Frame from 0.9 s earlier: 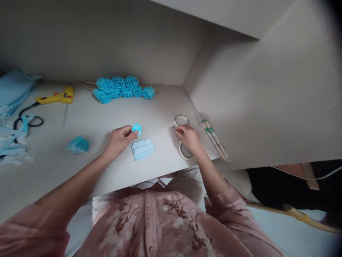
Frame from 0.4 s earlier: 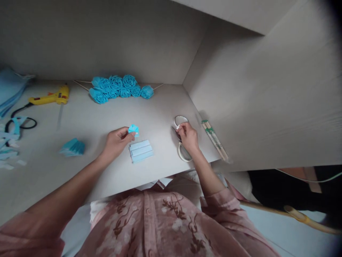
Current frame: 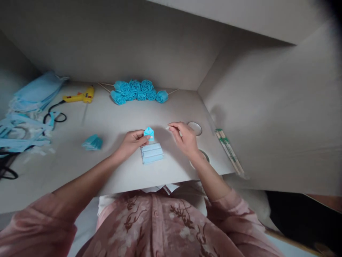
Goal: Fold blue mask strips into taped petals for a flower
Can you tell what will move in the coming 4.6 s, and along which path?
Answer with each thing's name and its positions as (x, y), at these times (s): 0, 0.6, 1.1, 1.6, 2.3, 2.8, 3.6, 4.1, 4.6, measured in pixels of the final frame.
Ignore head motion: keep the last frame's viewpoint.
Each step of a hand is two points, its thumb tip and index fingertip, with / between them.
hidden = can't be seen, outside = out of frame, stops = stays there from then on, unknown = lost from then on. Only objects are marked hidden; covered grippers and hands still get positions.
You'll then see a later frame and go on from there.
folded blue mask petal: (149, 133) (149, 134) (148, 134) (148, 134) (149, 132) (148, 134) (153, 135) (152, 126) (115, 141)
small piece of white tape: (168, 128) (152, 130) (151, 131) (151, 131) (152, 131) hidden hidden hidden hidden
left hand: (151, 137)/(147, 142) (152, 138)/(147, 143) (151, 135)/(148, 141) (149, 134)/(148, 139) (149, 134)/(144, 141) (150, 137)/(144, 141) (151, 137)/(147, 140) (146, 134)/(145, 124) (162, 182)/(173, 176)
right hand: (171, 129)/(168, 128) (155, 130)/(153, 131) (154, 133)/(151, 133) (153, 133)/(150, 133) (151, 133)/(148, 122) (153, 130)/(148, 122) (155, 127)/(152, 121) (157, 125)/(156, 120) (118, 138)/(113, 135)

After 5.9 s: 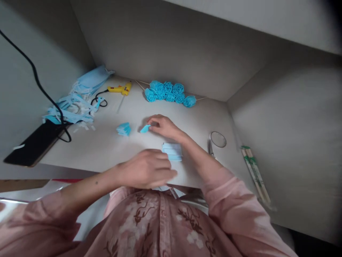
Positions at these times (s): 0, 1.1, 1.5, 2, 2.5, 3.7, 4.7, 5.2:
folded blue mask petal: (145, 129) (145, 133) (147, 120) (148, 116) stops
bunch of folded blue petals: (124, 129) (132, 124) (142, 113) stops
left hand: (169, 175)/(172, 177) (128, 128)/(134, 128) (138, 117)/(142, 116) (138, 117)/(143, 115) (137, 116)/(144, 110) (136, 113)/(142, 109) (135, 109)/(139, 103) (174, 136)/(177, 135)
right hand: (151, 127)/(147, 127) (149, 132)/(145, 127) (151, 118)/(148, 116) (152, 114)/(148, 111) (151, 113)/(148, 110) (146, 118)/(145, 105) (178, 150)/(173, 144) (177, 151)/(174, 152)

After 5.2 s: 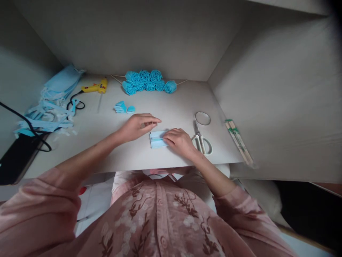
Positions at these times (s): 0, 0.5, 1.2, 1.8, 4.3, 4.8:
pleated blue mask strip: (159, 138) (161, 115) (152, 112) (152, 110) (156, 109) (156, 110)
left hand: (156, 123)/(160, 121) (161, 115)/(160, 114) (148, 103)/(156, 112) (153, 111)/(154, 108) unknown
right hand: (164, 137)/(163, 140) (168, 114)/(167, 117) (160, 113)/(156, 114) (163, 113)/(159, 110) (162, 110)/(159, 100) (162, 109)/(159, 99)

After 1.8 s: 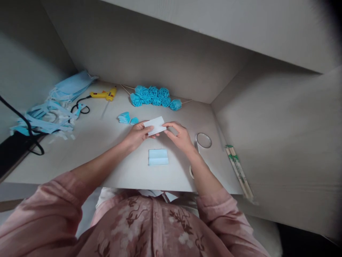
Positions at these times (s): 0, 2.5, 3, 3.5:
pleated blue mask strip: (154, 126) (157, 125) (158, 125) (162, 121)
right hand: (165, 131)/(162, 127) (165, 128)/(163, 117) (165, 127)/(164, 116) (168, 124)/(168, 114)

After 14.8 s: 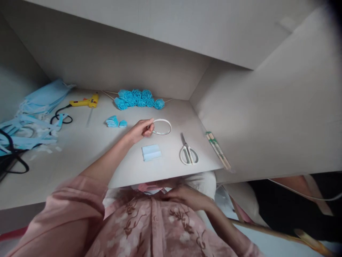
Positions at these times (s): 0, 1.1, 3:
thin white tape roll: (161, 127) (165, 126) (158, 119)
left hand: (155, 118)/(150, 131) (163, 127)/(163, 128) (155, 121)/(160, 121)
right hand: (169, 202)/(163, 204) (166, 146)/(165, 138) unknown

